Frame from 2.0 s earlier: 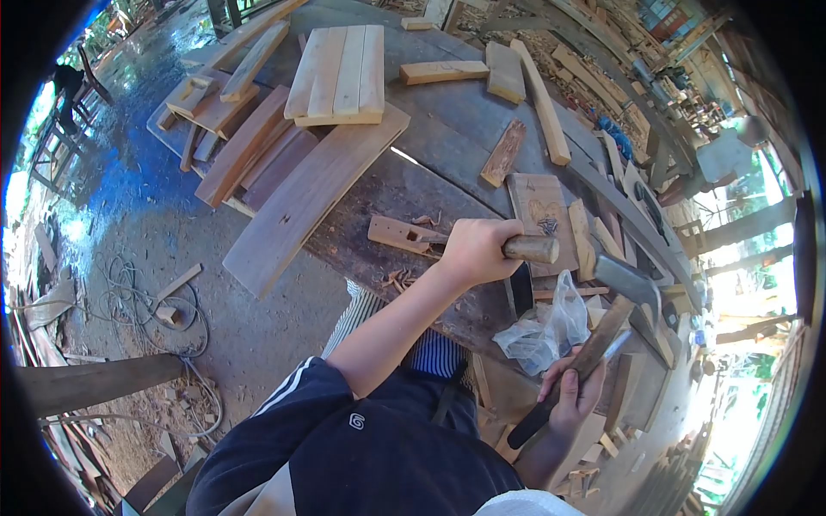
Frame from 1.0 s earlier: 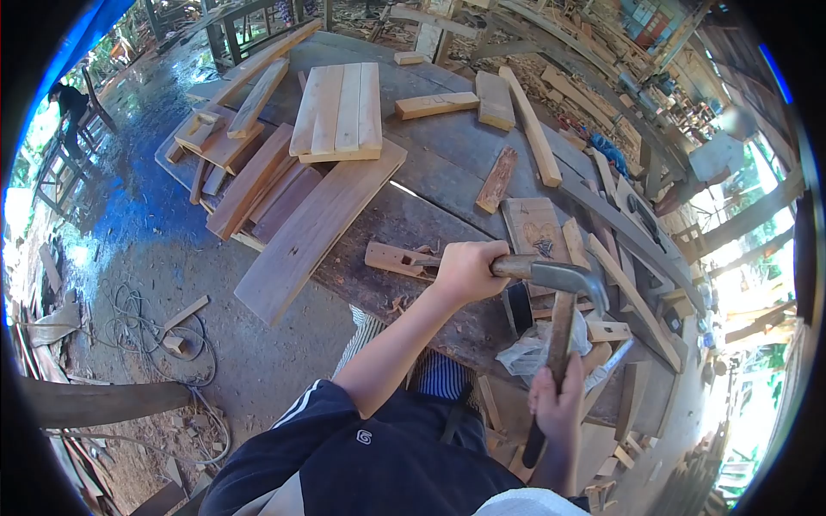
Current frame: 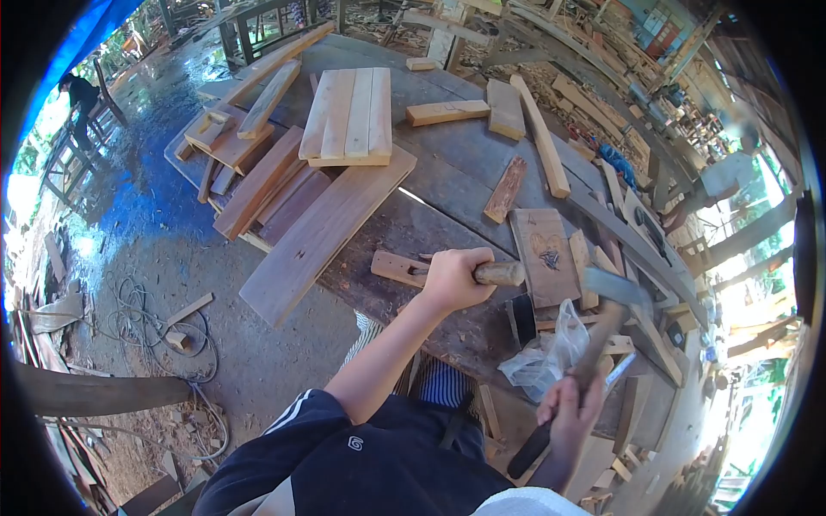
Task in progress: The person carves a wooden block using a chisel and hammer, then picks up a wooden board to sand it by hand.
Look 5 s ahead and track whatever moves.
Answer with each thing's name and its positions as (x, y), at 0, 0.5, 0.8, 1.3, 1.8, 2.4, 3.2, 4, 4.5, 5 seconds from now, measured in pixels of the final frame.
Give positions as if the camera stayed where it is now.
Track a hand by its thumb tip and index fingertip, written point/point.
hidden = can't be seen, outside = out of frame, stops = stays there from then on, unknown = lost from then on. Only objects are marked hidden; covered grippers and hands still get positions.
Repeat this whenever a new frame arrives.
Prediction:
wooden-handled chisel: (487, 273) (447, 250) (371, 230) (430, 208) (402, 196) (391, 203) (411, 209) (395, 199) (385, 199) (389, 197)
claw hammer: (591, 355) (584, 377) (565, 390) (550, 393) (551, 386) (547, 381) (541, 366) (534, 357) (530, 352) (509, 191)
left hand: (490, 279)/(486, 268) (468, 245)/(456, 252) (412, 217)/(399, 228) (455, 210)/(436, 198) (422, 183)/(406, 176) (411, 190)/(392, 178) (425, 199)/(410, 197) (411, 191)/(399, 189) (399, 190)/(384, 185) (404, 191)/(385, 188)
right hand: (568, 378)/(571, 364) (559, 396)/(568, 382) (546, 404)/(551, 397) (536, 407)/(538, 405) (537, 398)/(541, 390) (534, 393)/(538, 388) (527, 383)/(530, 380) (523, 373)/(525, 372) (518, 371)/(521, 371) (527, 234)/(535, 220)

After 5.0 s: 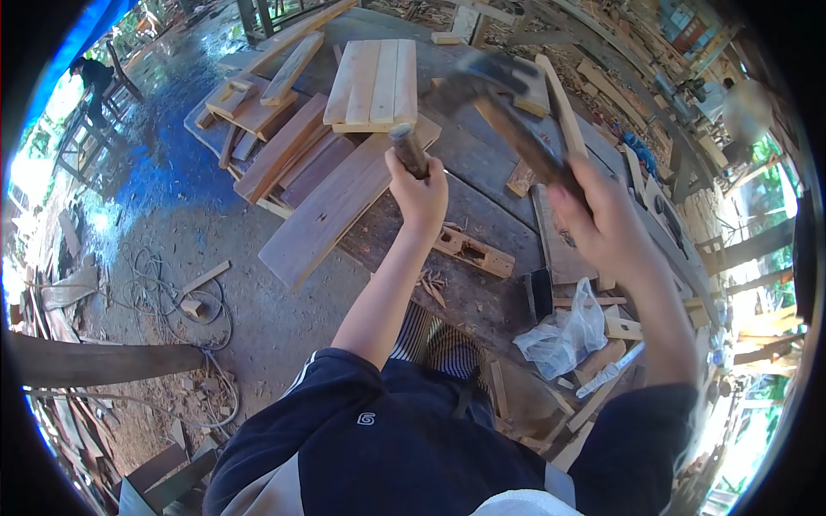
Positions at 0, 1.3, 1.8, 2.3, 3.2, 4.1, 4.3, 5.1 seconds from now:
wooden-handled chisel: (414, 160) (436, 166) (418, 179) (418, 172) (436, 226) (505, 125) (542, 154) (327, 173)
claw hammer: (536, 155) (483, 144) (558, 209) (555, 316) (507, 314) (560, 358) (562, 359) (453, 365)
mortised wooden block: (467, 250) (467, 250) (467, 250) (467, 250) (463, 256) (499, 185) (464, 206) (401, 240)
left hand: (429, 155)/(411, 151) (447, 164)/(426, 154) (434, 167)/(410, 158) (435, 162)/(408, 151) (441, 244)/(437, 211) (518, 176)/(506, 122) (532, 192)/(527, 152) (381, 205)/(350, 162)
right hand: (552, 197)/(560, 185) (492, 156)/(505, 143) (560, 238)/(570, 240) (551, 324)/(544, 331) (500, 318)/(501, 324) (555, 363)/(550, 364) (558, 365)/(553, 368) (455, 374)/(453, 382)

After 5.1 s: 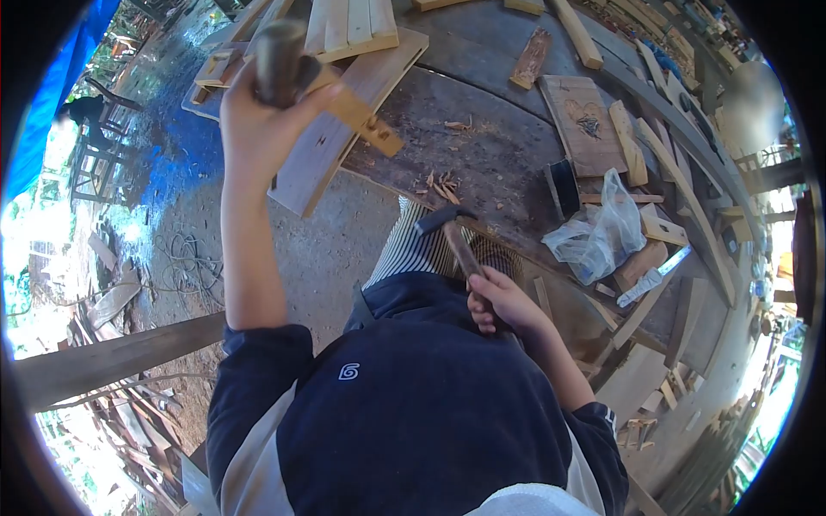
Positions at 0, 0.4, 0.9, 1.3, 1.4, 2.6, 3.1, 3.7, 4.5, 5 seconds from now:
wooden-handled chisel: (277, 77) (255, 190) (305, 184) (333, 175) (321, 180) (451, 99) (465, 96) (503, 111) (543, 176) (545, 192)
claw hammer: (470, 267) (475, 171) (531, 277) (525, 237) (526, 234) (559, 274) (563, 275) (558, 276) (539, 267) (539, 265)
mortised wooden block: (355, 114) (322, 200) (383, 174) (403, 164) (396, 168) (456, 165) stops
left hand: (337, 91)/(301, 64) (300, 182)/(268, 159) (351, 168)/(317, 146) (369, 163)/(340, 137) (355, 171)/(329, 146) (483, 97)/(473, 103) (495, 93)/(485, 101) (516, 119)/(503, 98) (541, 188)/(543, 160) (539, 205)/(543, 178)
right hand: (473, 276)/(472, 286) (468, 140)/(467, 154) (535, 280)/(528, 291) (520, 234)/(518, 242) (523, 234)/(521, 242) (555, 287)/(551, 285) (558, 286)/(555, 288) (553, 286)/(551, 288) (546, 272)/(532, 271) (547, 270)/(532, 269)

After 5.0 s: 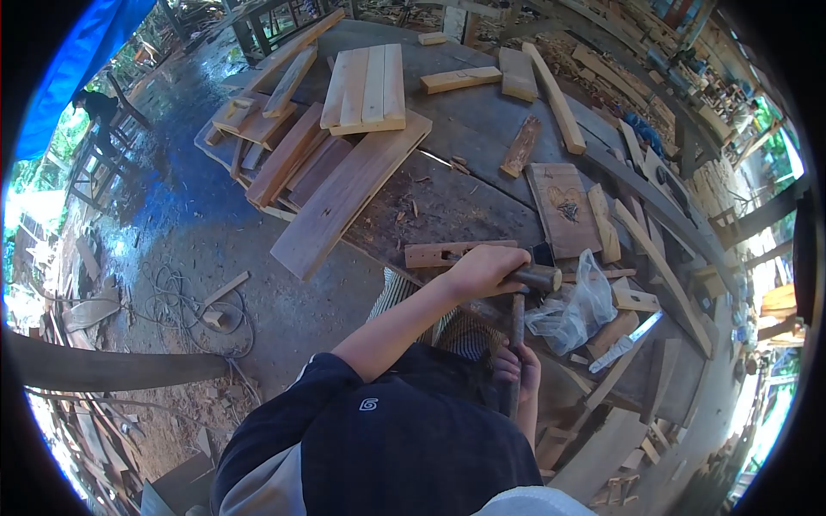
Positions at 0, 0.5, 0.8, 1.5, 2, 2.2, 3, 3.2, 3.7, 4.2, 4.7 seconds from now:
wooden-handled chisel: (524, 275) (521, 264) (520, 257) (491, 221) (536, 246) (545, 253) (525, 233) (530, 234) (531, 235) (517, 224) (527, 222)
claw hammer: (516, 338) (517, 337) (517, 336) (531, 334) (581, 328) (618, 350) (600, 334) (599, 333) (589, 326) (596, 311) (611, 313)
left hand: (518, 286)/(523, 263) (519, 278)/(522, 256) (519, 271)/(521, 247) (497, 227)/(496, 203) (527, 253)/(537, 234) (537, 258)/(543, 242) (521, 235)/(521, 226) (526, 237)/(527, 227) (530, 239)/(529, 228) (519, 231)/(519, 218) (527, 228)/(527, 214)
right hand: (523, 343)/(510, 342) (523, 343)/(510, 343) (523, 343)/(510, 342) (532, 338)/(519, 333) (579, 335)/(573, 326) (619, 341)/(614, 333) (603, 332)/(593, 329) (601, 332)/(591, 330) (585, 327)/(580, 324) (590, 316)/(583, 316) (601, 318)/(591, 315)

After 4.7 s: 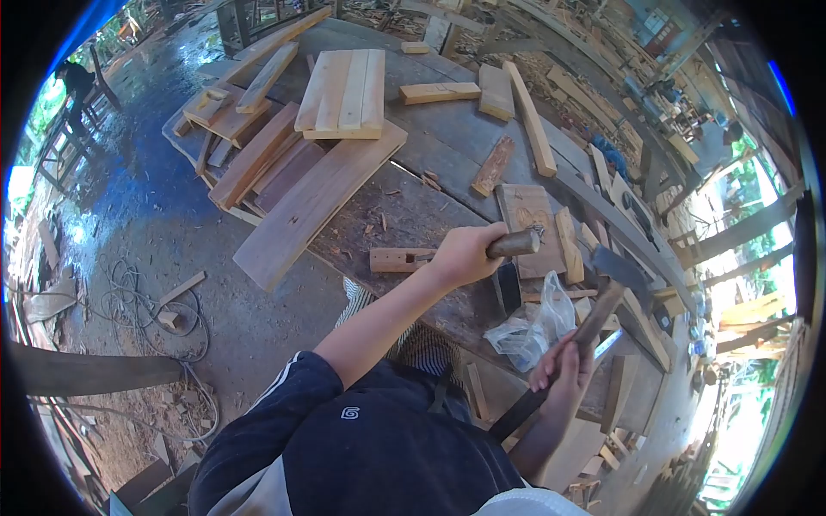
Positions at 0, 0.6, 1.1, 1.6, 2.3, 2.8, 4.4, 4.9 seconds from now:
wooden-handled chisel: (502, 246) (496, 251) (448, 204) (421, 195) (500, 237) (504, 240) hidden hidden
claw hammer: (582, 338) (546, 332) (564, 359) (554, 360) (584, 342) (590, 325) hidden (572, 363)
left hand: (501, 252)/(503, 238) (495, 257)/(496, 243) (464, 216)/(462, 207) (440, 198)/(431, 198) (502, 248)/(506, 228) (500, 251)/(507, 232) unknown
right hand: (572, 343)/(562, 340) (556, 341)/(549, 344) (566, 358)/(557, 359) (553, 361)/(544, 364) (584, 341)/(575, 339) (588, 321)/(582, 319) unknown

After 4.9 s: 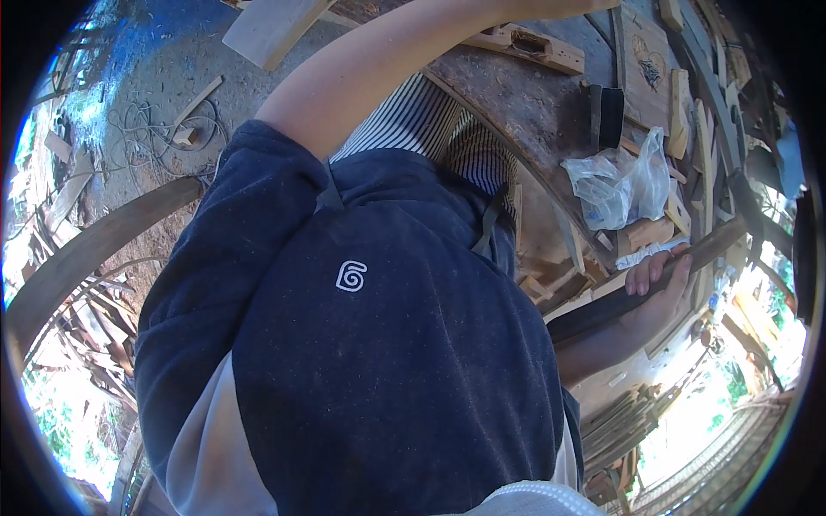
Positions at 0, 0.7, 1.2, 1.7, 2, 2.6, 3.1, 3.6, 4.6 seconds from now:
wooden-handled chisel: hidden (652, 53) (645, 25) (649, 40) (644, 41) (635, 46) (631, 52) (623, 48) (613, 47)
claw hammer: (671, 271) (694, 268) (724, 178) (724, 174) (775, 269) (755, 250) (735, 258) (703, 246) (719, 266)
left hand: outside (640, 54)/(654, 43) (637, 34)/(643, 18) (632, 44)/(643, 31) (629, 44)/(641, 31) (622, 50)/(629, 35) (611, 55)/(624, 38) (602, 55)/(615, 36) (587, 50)/(595, 32)
right hand: (691, 258)/(679, 247) (714, 258)/(703, 243) (735, 171)/(713, 173) (743, 174)/(722, 177) (798, 256)/(791, 236) (775, 226)/(762, 208) (765, 249)/(759, 230) (733, 227)/(721, 214) (740, 250)/(730, 237)

